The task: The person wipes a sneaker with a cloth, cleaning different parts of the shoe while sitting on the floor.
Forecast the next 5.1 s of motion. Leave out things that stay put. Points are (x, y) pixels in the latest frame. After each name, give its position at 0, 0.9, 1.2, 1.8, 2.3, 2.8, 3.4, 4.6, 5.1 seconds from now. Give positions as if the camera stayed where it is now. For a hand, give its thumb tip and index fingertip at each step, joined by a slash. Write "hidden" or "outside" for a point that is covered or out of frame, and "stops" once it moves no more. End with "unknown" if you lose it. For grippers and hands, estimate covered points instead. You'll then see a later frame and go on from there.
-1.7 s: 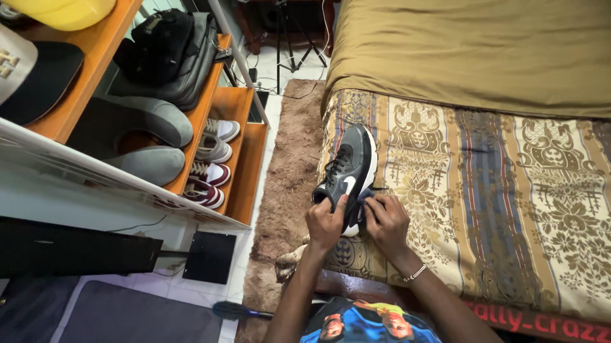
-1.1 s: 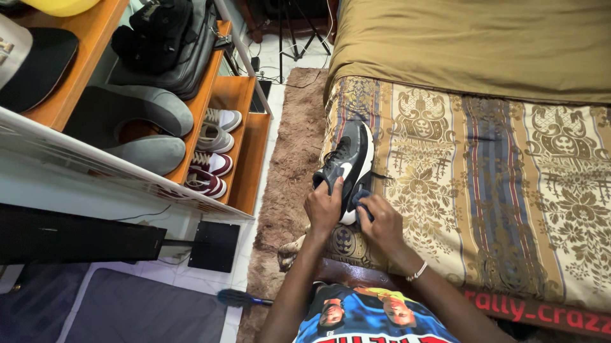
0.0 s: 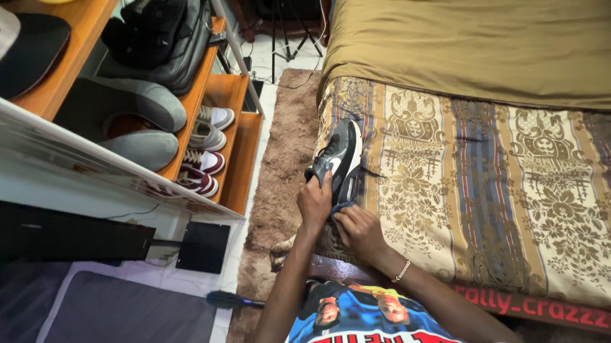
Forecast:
black and white Nike sneaker: (339, 164) (334, 162) (333, 168) (313, 181) (313, 184) (284, 200) (291, 212) (266, 168) (255, 140)
dark blue cloth: (341, 209) (347, 180) (347, 216) (341, 206) (313, 222) (324, 208) (293, 213) (283, 132) (284, 135)
left hand: (329, 173)/(322, 182) (336, 211)/(326, 180) (338, 218)/(327, 193) (290, 197)/(298, 187) (283, 203)/(298, 192) (275, 213)/(279, 202) (262, 220)/(274, 213) (290, 185)/(280, 173) (273, 147)/(270, 142)
right hand: (338, 223)/(337, 215) (345, 180)/(348, 177) (346, 223)/(350, 217) (335, 227)/(337, 219) (316, 228)/(317, 221) (314, 205)/(319, 198) (295, 222)/(295, 217) (276, 132)/(281, 132) (279, 134)/(281, 137)

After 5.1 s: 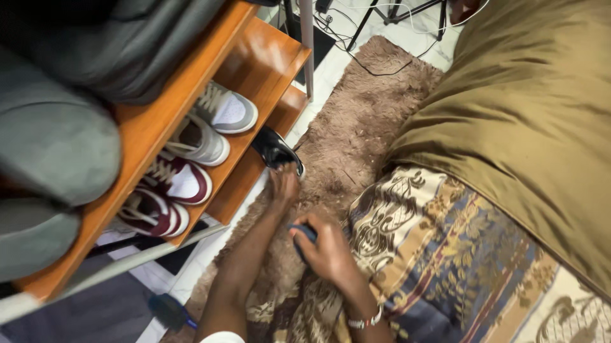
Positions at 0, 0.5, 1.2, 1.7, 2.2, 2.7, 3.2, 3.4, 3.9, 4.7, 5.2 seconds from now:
black and white Nike sneaker: (277, 152) (289, 87) (285, 86) (288, 91) (288, 91) (290, 82) (292, 80) (296, 79) (283, 94) stops
dark blue cloth: (304, 235) (326, 223) (308, 220) (306, 221) (304, 220) (301, 218) (303, 216) (303, 210) (316, 199) outside outside
left hand: (294, 176)/(294, 168) (290, 101)/(290, 95) (295, 96)/(287, 83) (276, 125)/(265, 128) (282, 89)/(275, 82) (295, 95)/(285, 83) (289, 94)/(286, 82) (291, 97)/(277, 83) (287, 216)/(291, 221) outside outside
right hand: (296, 233)/(299, 233) (319, 209)/(326, 207) (303, 210)/(307, 208) (301, 211)/(304, 210) (297, 209)/(299, 208) (294, 208)/(297, 207) (296, 204)/(299, 204) (297, 198)/(299, 200) (309, 197)/(319, 192) outside outside

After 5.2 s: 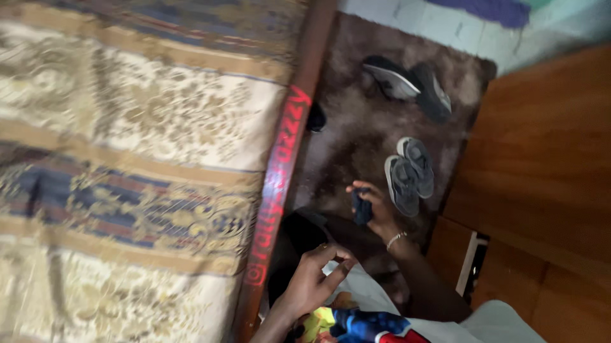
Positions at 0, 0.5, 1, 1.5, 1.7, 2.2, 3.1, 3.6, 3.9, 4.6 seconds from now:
dark blue cloth: (361, 206) (340, 162) (364, 171) (405, 185) (323, 232) outside outside outside outside hidden
black and white Nike sneaker: (316, 117) (316, 117) (326, 145) (366, 225) (271, 303) outside outside outside hidden hidden
left hand: (348, 263)/(352, 259) (388, 243)/(390, 239) (373, 249)/(373, 245) (367, 294)/(349, 245) outside/(279, 340) outside outside outside unknown
right hand: (362, 195)/(354, 185) (341, 162)/(338, 145) (332, 170)/(332, 155) (389, 200)/(390, 188) (321, 260)/(311, 238) outside outside outside unknown

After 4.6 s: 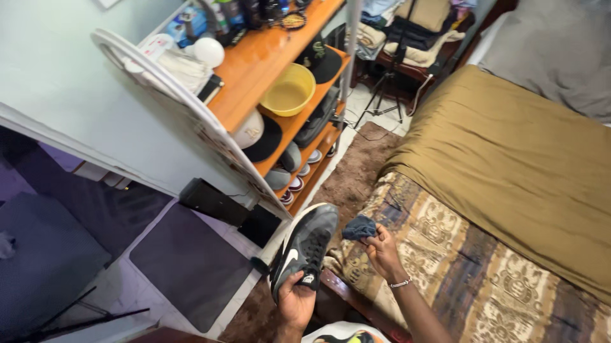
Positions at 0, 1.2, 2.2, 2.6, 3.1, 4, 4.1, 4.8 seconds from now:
black and white Nike sneaker: (305, 250) (287, 202) (285, 205) (277, 209) (278, 208) (277, 210) stops
left hand: (298, 270)/(301, 259) (282, 225)/(285, 217) (282, 224)/(286, 214) (275, 226)/(276, 216) (277, 226)/(278, 218) (276, 227)/(277, 218) stops
right hand: (364, 238)/(365, 224) (287, 93)/(281, 85) (279, 105)/(278, 90) (283, 106)/(281, 95) (270, 109)/(269, 98) (275, 101)/(274, 96) (275, 103)/(273, 95) (282, 102)/(280, 91)

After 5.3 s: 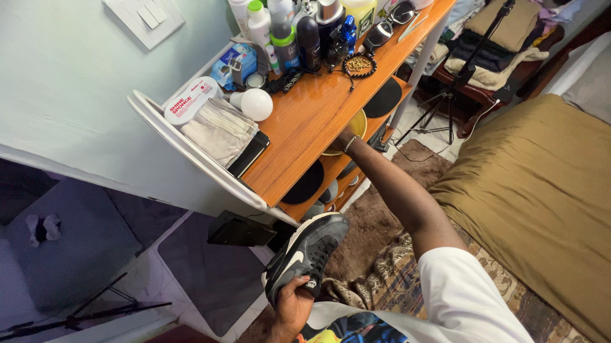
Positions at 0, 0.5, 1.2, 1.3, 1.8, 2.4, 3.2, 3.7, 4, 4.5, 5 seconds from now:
dark blue cloth: hidden hidden hidden hidden hidden hidden hidden hidden (359, 126) (364, 217) outside
black and white Nike sneaker: (305, 255) (307, 258) (304, 260) (304, 258) (301, 252) (297, 250) (292, 250) (296, 258) (297, 255) (289, 295) (308, 336)
left hand: (303, 278)/(304, 265) (305, 278)/(306, 270) (302, 285)/(300, 265) (302, 280)/(301, 263) (298, 277)/(299, 259) (294, 273)/(295, 263) (290, 273)/(292, 263) (296, 282)/(289, 259) (299, 287)/(298, 276) (304, 325)/(310, 316) outside
right hand: (320, 132)/(314, 121) (320, 118)/(322, 120) (319, 108)/(318, 100) (320, 110)/(322, 104) (321, 122)/(326, 110) (319, 119)/(326, 110) (318, 123)/(327, 107) (333, 121)/(323, 110) (359, 113)/(355, 117) (307, 310)/(294, 306) outside

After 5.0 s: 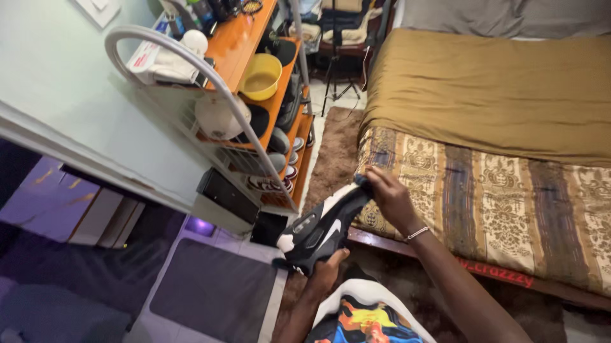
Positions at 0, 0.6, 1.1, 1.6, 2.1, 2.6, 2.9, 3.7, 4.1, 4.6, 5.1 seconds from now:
dark blue cloth: (362, 180) (372, 227) (410, 228) (447, 228) (434, 217) (422, 208) (410, 200) (395, 196) (398, 186) (424, 216) (403, 215)
black and white Nike sneaker: (322, 227) (362, 218) (413, 206) (417, 208) (411, 197) (398, 205) (405, 238) (402, 251) (403, 244) (402, 215) (402, 209)
left hand: (347, 251)/(348, 252) (382, 258)/(382, 244) (392, 226)/(427, 236) (401, 228)/(425, 216) (383, 217)/(418, 204) (402, 202)/(397, 212) (381, 203)/(390, 208) (378, 198)/(398, 203) (362, 189)/(387, 182) (370, 188)/(402, 188) (360, 185)/(398, 189)
right hand: (368, 184)/(366, 175) (375, 249)/(371, 236) (437, 251)/(439, 242) (457, 216)/(458, 213) (431, 226)/(430, 221) (426, 218)/(428, 209) (405, 204)/(404, 188) (407, 220)/(405, 198) (399, 202)/(399, 184) (411, 216)/(416, 207) (403, 224)/(403, 214)

